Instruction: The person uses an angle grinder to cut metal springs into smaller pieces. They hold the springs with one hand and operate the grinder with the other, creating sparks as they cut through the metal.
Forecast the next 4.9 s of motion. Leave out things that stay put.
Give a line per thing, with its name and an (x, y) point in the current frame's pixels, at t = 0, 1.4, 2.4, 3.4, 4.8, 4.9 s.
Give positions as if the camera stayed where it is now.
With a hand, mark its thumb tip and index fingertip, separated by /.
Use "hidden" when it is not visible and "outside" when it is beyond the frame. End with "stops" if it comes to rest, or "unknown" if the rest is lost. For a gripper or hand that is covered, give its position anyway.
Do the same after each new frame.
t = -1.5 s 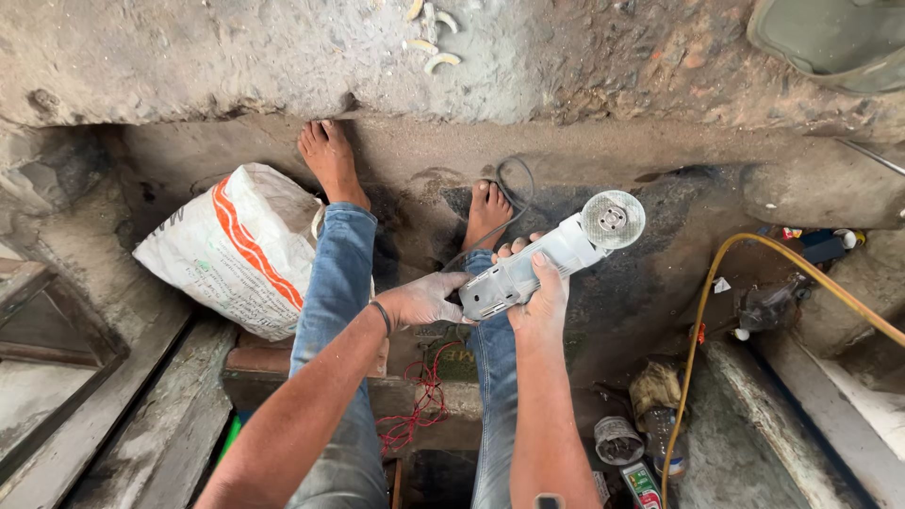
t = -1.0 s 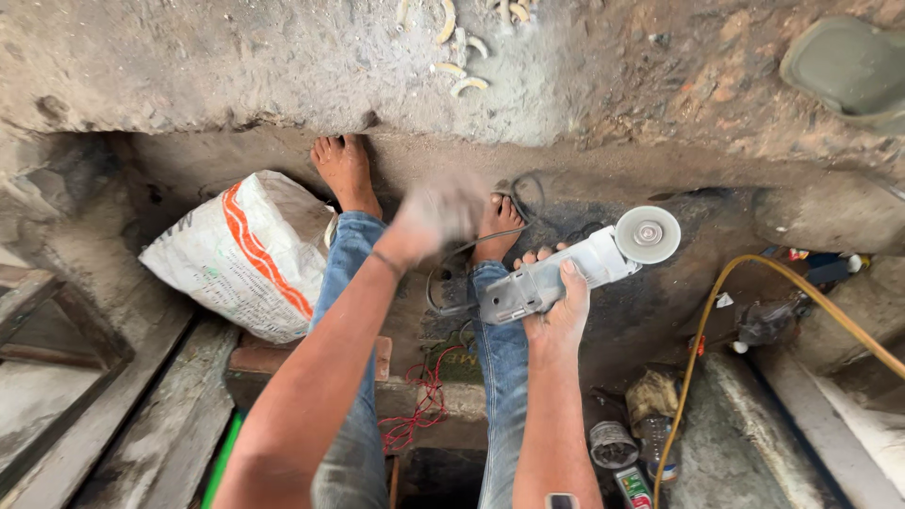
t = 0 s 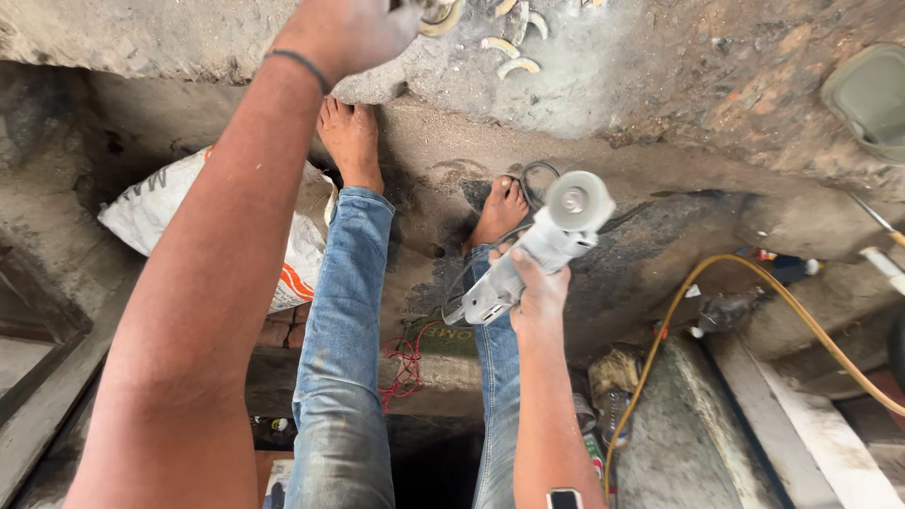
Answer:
grey angle grinder: (539, 249) (538, 176) (602, 211) (626, 172) (568, 149) (567, 151)
beige coiled metal spring: (437, 13) (487, 38) (429, 99) outside outside outside
left hand: (406, 16)/(399, 12) (452, 48)/(458, 27) (409, 99)/(405, 41) (446, 18)/outside (494, 28)/outside (497, 36)/outside
right hand: (513, 253)/(528, 237) (505, 192)/(526, 171) (584, 216)/(579, 191) (588, 197)/(635, 138) (527, 166)/(549, 131) (529, 168)/(555, 129)

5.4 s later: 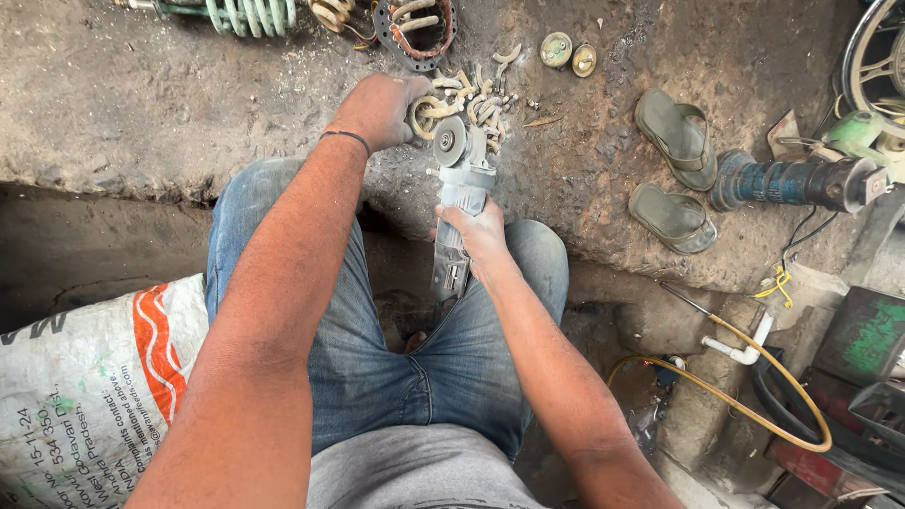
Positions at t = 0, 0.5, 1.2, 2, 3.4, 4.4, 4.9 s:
grey angle grinder: (462, 198) (462, 198) (461, 199) (458, 201) (480, 184) (474, 189) (461, 194)
left hand: (418, 137)/(424, 101) (423, 143)/(423, 102) (422, 146)/(426, 98) (426, 134)/(426, 95) (411, 122)/(410, 83) (412, 146)/(417, 97) (393, 125)/(411, 108)
right hand: (441, 209)/(452, 194) (442, 208)/(453, 192) (439, 211)/(450, 194) (436, 210)/(448, 194) (463, 191)/(473, 179) (452, 194)/(463, 180) (440, 204)/(451, 187)

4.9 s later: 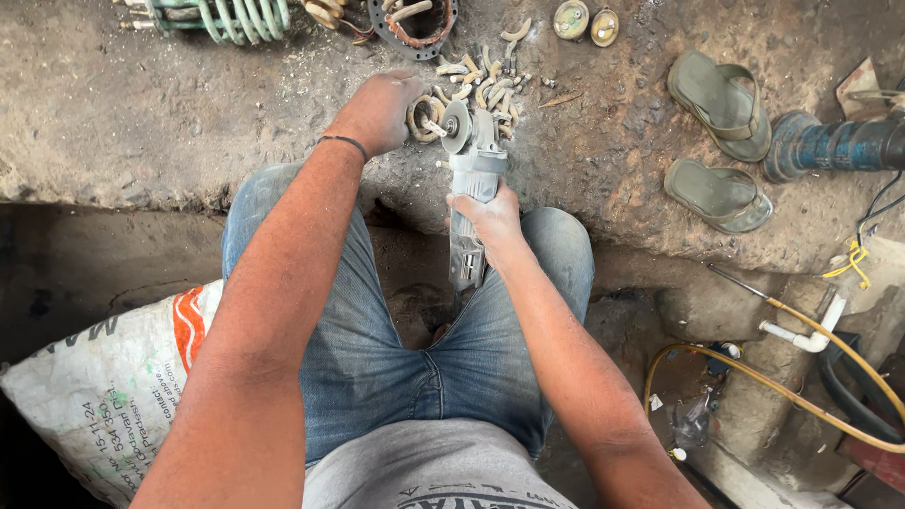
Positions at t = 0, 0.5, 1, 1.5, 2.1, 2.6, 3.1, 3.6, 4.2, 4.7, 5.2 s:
grey angle grinder: (474, 187) (469, 191) (468, 195) (471, 190) (479, 177) (474, 179) (477, 178) (490, 143) (481, 135) (479, 136) (493, 133)
beige coiled metal spring: (426, 117) (423, 116) (425, 117) (424, 116) (430, 99) (431, 107) (445, 89) stops
left hand: (403, 120)/(420, 101) (404, 115)/(417, 101) (408, 115)/(423, 100) (412, 117)/(424, 98) (413, 125)/(427, 70) (410, 128)/(418, 88) (397, 90)/(407, 71) (445, 240)/(445, 173) (434, 200)/(428, 151) (439, 232)/(429, 175) (447, 224)/(439, 177)
right hand: (452, 198)/(464, 180) (447, 206)/(459, 188) (445, 208)/(457, 194) (450, 201)/(461, 186) (458, 187)/(466, 175) (454, 193)/(462, 179) (459, 176)/(465, 164) (467, 140)/(466, 141) (463, 129)/(457, 129) (463, 127)/(462, 126) (472, 122)/(471, 121)

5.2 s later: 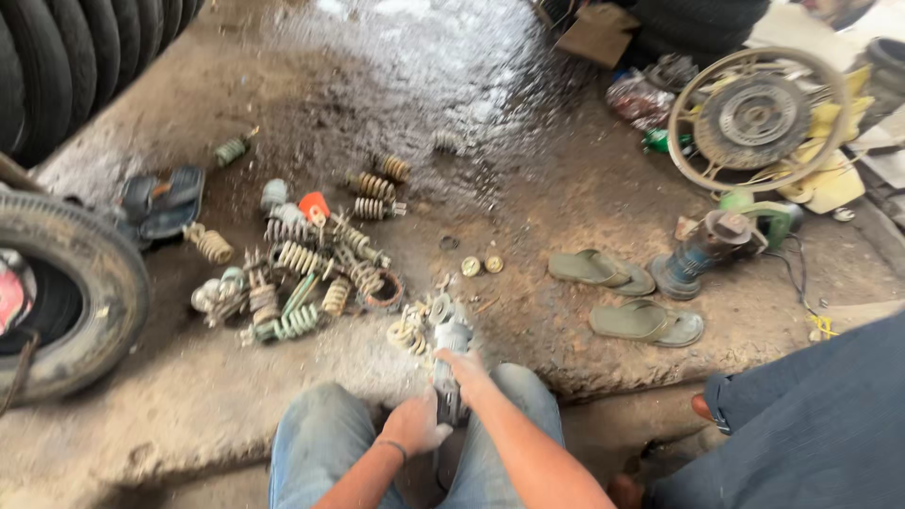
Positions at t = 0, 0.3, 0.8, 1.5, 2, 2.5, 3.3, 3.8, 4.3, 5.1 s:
grey angle grinder: (450, 353) (451, 357) (450, 350) (448, 350) (458, 353) (464, 348) (471, 359) (453, 378) (452, 385) (452, 390)
beige coiled metal spring: (409, 335) (409, 335) (409, 335) (409, 335) (409, 335) (409, 335) (409, 335) (407, 351) stops
left hand: (444, 427)/(427, 397) (446, 430)/(427, 406) (444, 426)/(425, 402) (445, 425)/(423, 404) (446, 422)/(431, 380) (438, 409)/(442, 386) (427, 444)/(440, 421) (404, 373)/(406, 343) (409, 374)/(404, 343) (410, 380)/(402, 357)
right hand: (433, 353)/(437, 355) (436, 353)/(438, 354) (435, 348)/(438, 349) (435, 347)/(437, 348) (449, 343)/(447, 347) (458, 338)/(454, 341) (464, 358)/(458, 361) (441, 383)/(445, 379) (437, 394)/(445, 383) (438, 398)/(446, 386)

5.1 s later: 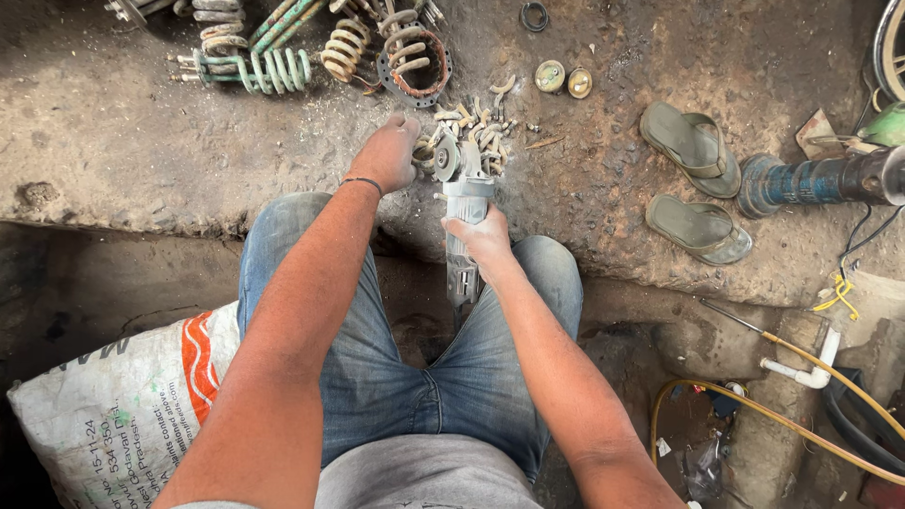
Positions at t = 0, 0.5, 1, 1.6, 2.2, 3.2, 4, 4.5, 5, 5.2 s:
grey angle grinder: (465, 215) (464, 215) (465, 215) (485, 200) (480, 202) (476, 213) (484, 214) (479, 211) stops
beige coiled metal spring: (424, 153) (424, 153) (426, 152) (433, 152) (447, 150) (453, 150) (440, 184) (448, 170) (438, 157) (438, 153)
left hand: (411, 173)/(410, 140) (408, 171)/(409, 142) (406, 166)/(409, 141) (408, 168)/(420, 133) (413, 160)/(420, 136) (408, 176)/(394, 163) (408, 181)/(391, 170) (414, 166)/(413, 140) (416, 156)/(407, 130) (415, 159)/(405, 129)
right hand: (446, 220)/(457, 204) (445, 224)/(457, 208) (445, 226)/(457, 210) (467, 206)/(471, 201) (463, 206)/(470, 197) (461, 203)/(474, 195) (468, 204)/(474, 200) (463, 207)/(469, 203) (458, 206)/(462, 199) (457, 205)/(460, 196)

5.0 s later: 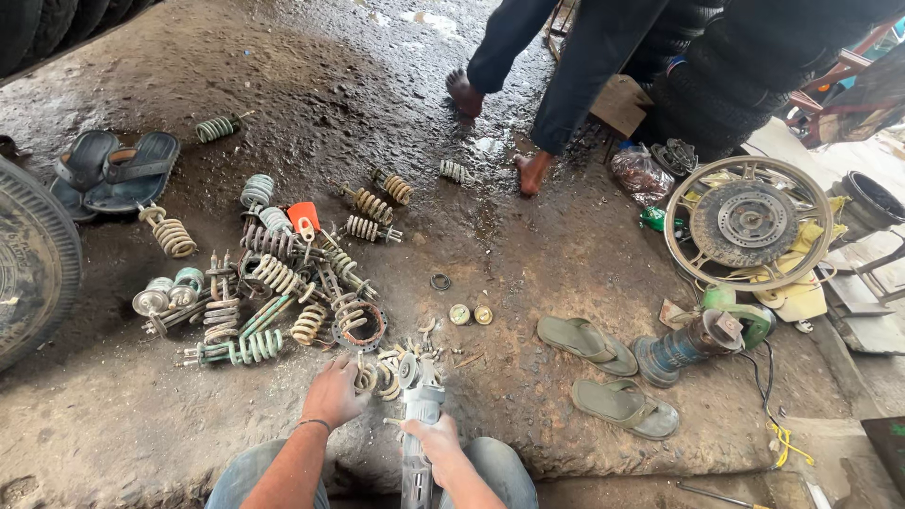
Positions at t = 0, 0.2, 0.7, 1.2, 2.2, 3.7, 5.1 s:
left hand: (365, 392)/(356, 374) (365, 395)/(355, 374) (369, 390)/(354, 371) (366, 385)/(353, 372) (366, 397)/(357, 369) (369, 398)/(370, 373) (368, 399)/(375, 367)

